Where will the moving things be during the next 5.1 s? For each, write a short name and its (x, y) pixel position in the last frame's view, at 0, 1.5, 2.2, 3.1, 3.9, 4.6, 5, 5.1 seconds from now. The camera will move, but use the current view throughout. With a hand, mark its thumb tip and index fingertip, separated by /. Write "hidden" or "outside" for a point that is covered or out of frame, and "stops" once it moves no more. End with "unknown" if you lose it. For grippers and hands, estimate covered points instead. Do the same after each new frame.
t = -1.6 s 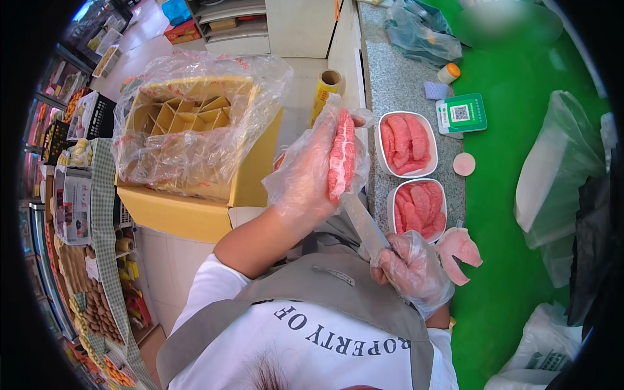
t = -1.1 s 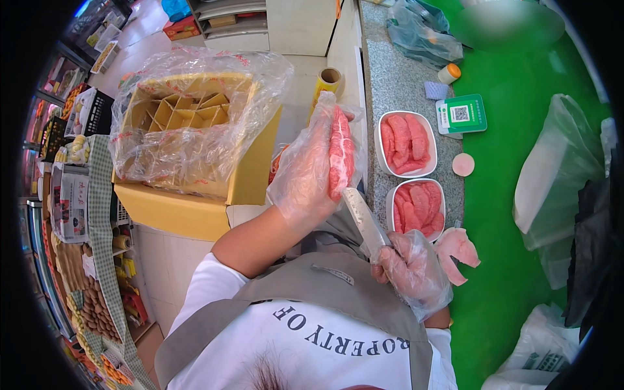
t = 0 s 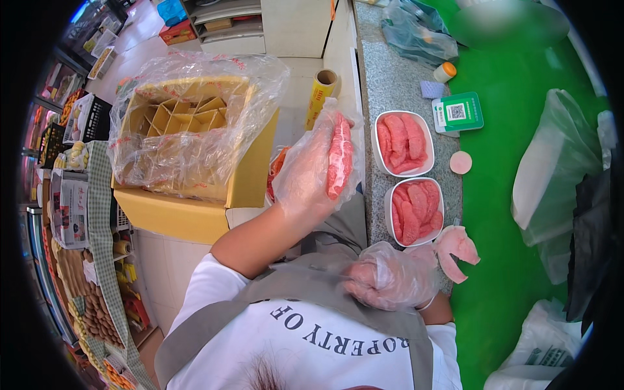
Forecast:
pink pomelo segment: (339, 156) (328, 154) (332, 155) (331, 164) (342, 165) (346, 167) (334, 165) (326, 159)
knife with wooden handle: hidden (360, 226) (359, 227) (398, 227) (333, 199) (369, 188) (403, 131) (378, 124)
left hand: (321, 114)/(346, 123) (319, 124)/(321, 121) (322, 127)/(330, 124) (319, 129)/(335, 133) (323, 128)/(343, 134) (345, 135)/(344, 144) (320, 128)/(346, 141) (302, 123)/(332, 128)
right hand: (350, 273)/(360, 274) (364, 250)/(364, 268) (365, 247)/(366, 261) (376, 277)/(375, 254) (352, 206)/(352, 178) (347, 187)/(359, 173) (372, 159)/(378, 146) (365, 154)/(372, 140)

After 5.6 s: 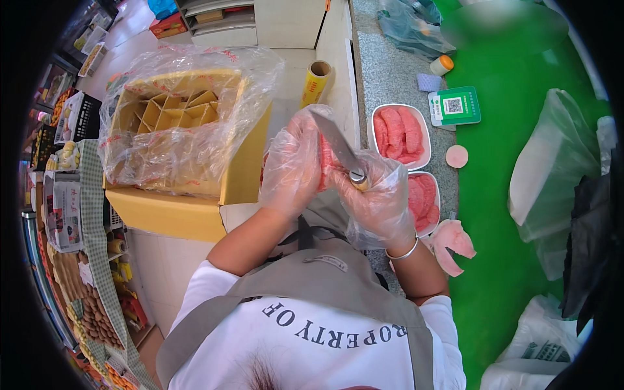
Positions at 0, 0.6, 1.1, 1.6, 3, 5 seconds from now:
pink pomelo segment: (325, 158) (328, 149) (329, 150) (334, 148) (298, 145) (318, 157)
knife with wooden handle: (341, 151) (328, 166) (331, 177) (336, 169) (345, 208) (358, 218)
left hand: (313, 122)/(324, 120) (326, 117)/(332, 119) (316, 111)/(325, 118) (321, 117)/(329, 117) (262, 108)/(293, 102) (291, 113)/(321, 114)
right hand: (334, 172)/(337, 159) (334, 176)/(342, 166) (332, 187)/(339, 175) (333, 176)/(337, 166) (353, 226)/(353, 239) (367, 235)/(364, 253)

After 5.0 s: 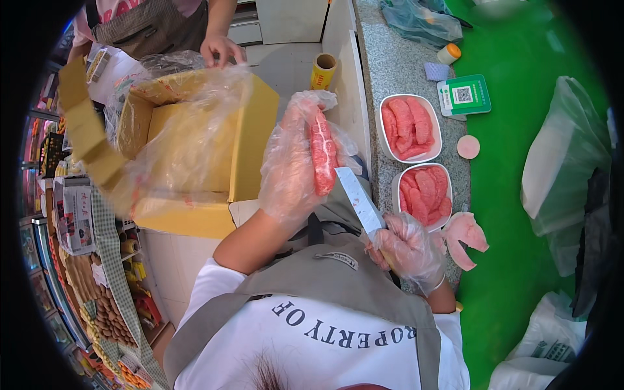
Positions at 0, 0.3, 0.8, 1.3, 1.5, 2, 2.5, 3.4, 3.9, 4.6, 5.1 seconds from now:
pink pomelo segment: (323, 151) (323, 151) (327, 155) (331, 154) (329, 154) (327, 153) (326, 153) (338, 154) (346, 158) (332, 147) (342, 151)
knife with wooden handle: (367, 213) (366, 210) (368, 214) (366, 218) (365, 219) (357, 211) (359, 209) (401, 203) (435, 173) (358, 167) (386, 173)
left hand: (293, 108)/(324, 107) (295, 104)/(318, 103) (300, 112)/(327, 109) (309, 114)/(324, 108) (308, 116)/(325, 111) (304, 115)/(321, 119) (304, 112)/(324, 109) (305, 115)/(336, 121) (320, 123)/(339, 120) (334, 131)/(335, 128) (336, 123)/(337, 118)
right hand: (377, 230)/(373, 249) (375, 233)/(375, 249) (378, 237)/(379, 248) (373, 234)/(368, 253) (374, 231)/(367, 252) (362, 236)/(361, 252) (364, 231)/(367, 245) (384, 228)/(375, 224) (383, 198)/(386, 176) (350, 190)/(350, 177) (355, 201)/(354, 194)

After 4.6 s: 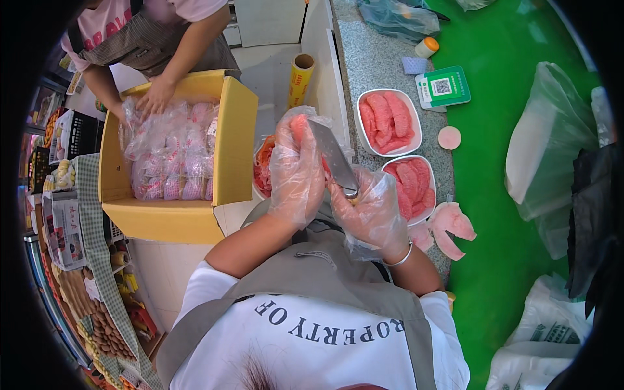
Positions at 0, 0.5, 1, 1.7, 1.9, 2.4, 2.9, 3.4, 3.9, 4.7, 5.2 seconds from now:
pink pomelo segment: (310, 144) (320, 148) (299, 142) (279, 137) (279, 136) (285, 139) (300, 145) (301, 147) (311, 154) (309, 151) (324, 166)
knife with wooden handle: (336, 163) (365, 167) (355, 171) (330, 199) (328, 199) (333, 201) (340, 202) (347, 212) (347, 203) (376, 209) (350, 165)
left hand: (310, 129)/(312, 125) (311, 120)/(314, 115) (266, 105)/(301, 105) (241, 107)/(281, 106) (242, 105)/(281, 105) (252, 114)/(284, 112) (292, 117)/(301, 121) (289, 118)/(300, 121) (300, 114)/(314, 123) (284, 110)/(306, 120) (312, 128)/(330, 138)
right hand: (330, 185)/(330, 174) (336, 197)/(333, 190) (335, 207)/(349, 180) (336, 218)/(336, 235) (336, 223)/(339, 241) (341, 224)/(345, 237) (353, 227)/(360, 242) (356, 220)/(358, 248) (357, 223)/(363, 244) (370, 221)/(354, 218) (336, 188)/(342, 164)

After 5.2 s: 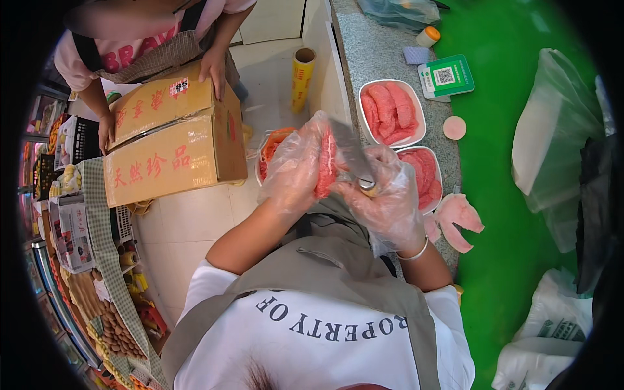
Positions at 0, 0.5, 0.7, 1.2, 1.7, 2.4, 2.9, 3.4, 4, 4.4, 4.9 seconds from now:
pink pomelo segment: (327, 159) (330, 160) (330, 163) (309, 150) (281, 145) (271, 138) (272, 139) (273, 140) (276, 135) (277, 135) (286, 143)
knife with wooden handle: (352, 158) (323, 169) (336, 163) (377, 120) (334, 183) (312, 203) (312, 205) (312, 203) (313, 199) (313, 196) (335, 211)
left hand: (313, 121)/(332, 131) (316, 129)/(332, 134) (320, 134)/(334, 136) (288, 108)/(324, 119) (261, 109)/(299, 101) (242, 119)/(280, 94) (239, 114)/(278, 94) (240, 115)/(280, 100) (254, 99)/(292, 102) (261, 100)/(293, 101) (257, 106)/(299, 103)
right hand: (338, 181)/(344, 157) (336, 181)/(340, 163) (333, 174)/(340, 157) (353, 154)/(358, 141) (345, 198)/(341, 210) (330, 219)/(333, 241) (330, 222)/(330, 242) (328, 223)/(332, 244) (332, 218)/(328, 236) (327, 215)/(327, 229) (320, 271)/(316, 242)

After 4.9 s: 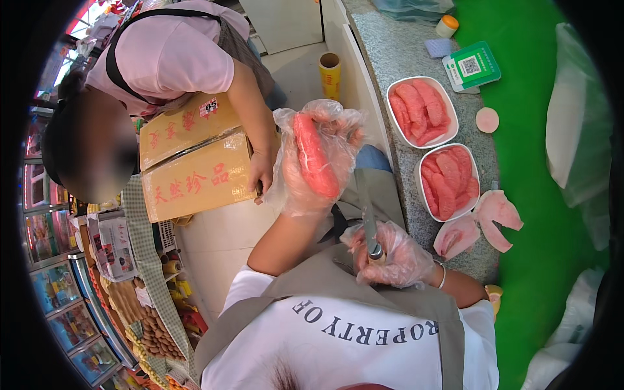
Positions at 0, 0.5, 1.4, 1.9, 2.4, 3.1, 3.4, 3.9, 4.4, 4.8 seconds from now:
pink pomelo segment: (313, 156) (334, 164) (345, 164) (310, 159) (310, 156) (312, 160) (311, 159) (318, 163) (324, 166) (337, 164)
knife with wooden handle: (369, 218) (370, 135) (399, 133) (365, 193) (361, 203) (361, 204) (364, 203) (365, 204) (369, 211) (411, 156)
left hand: (281, 123)/(320, 115) (311, 131)/(345, 132) (321, 129)/(338, 130) (271, 129)/(320, 126) (278, 132)/(312, 120) (281, 138)/(314, 129) (290, 133)/(305, 133) (287, 142)/(304, 134) (302, 141)/(309, 137) (306, 131)/(334, 136)
right hand: (355, 278)/(351, 250) (354, 187)/(350, 166) (362, 193)/(359, 182) (371, 221)/(368, 231) (369, 230)/(374, 238) (368, 235)/(372, 242) (372, 233)/(375, 240) (373, 235)/(380, 244) (378, 235)/(371, 246) (376, 194)/(379, 173)

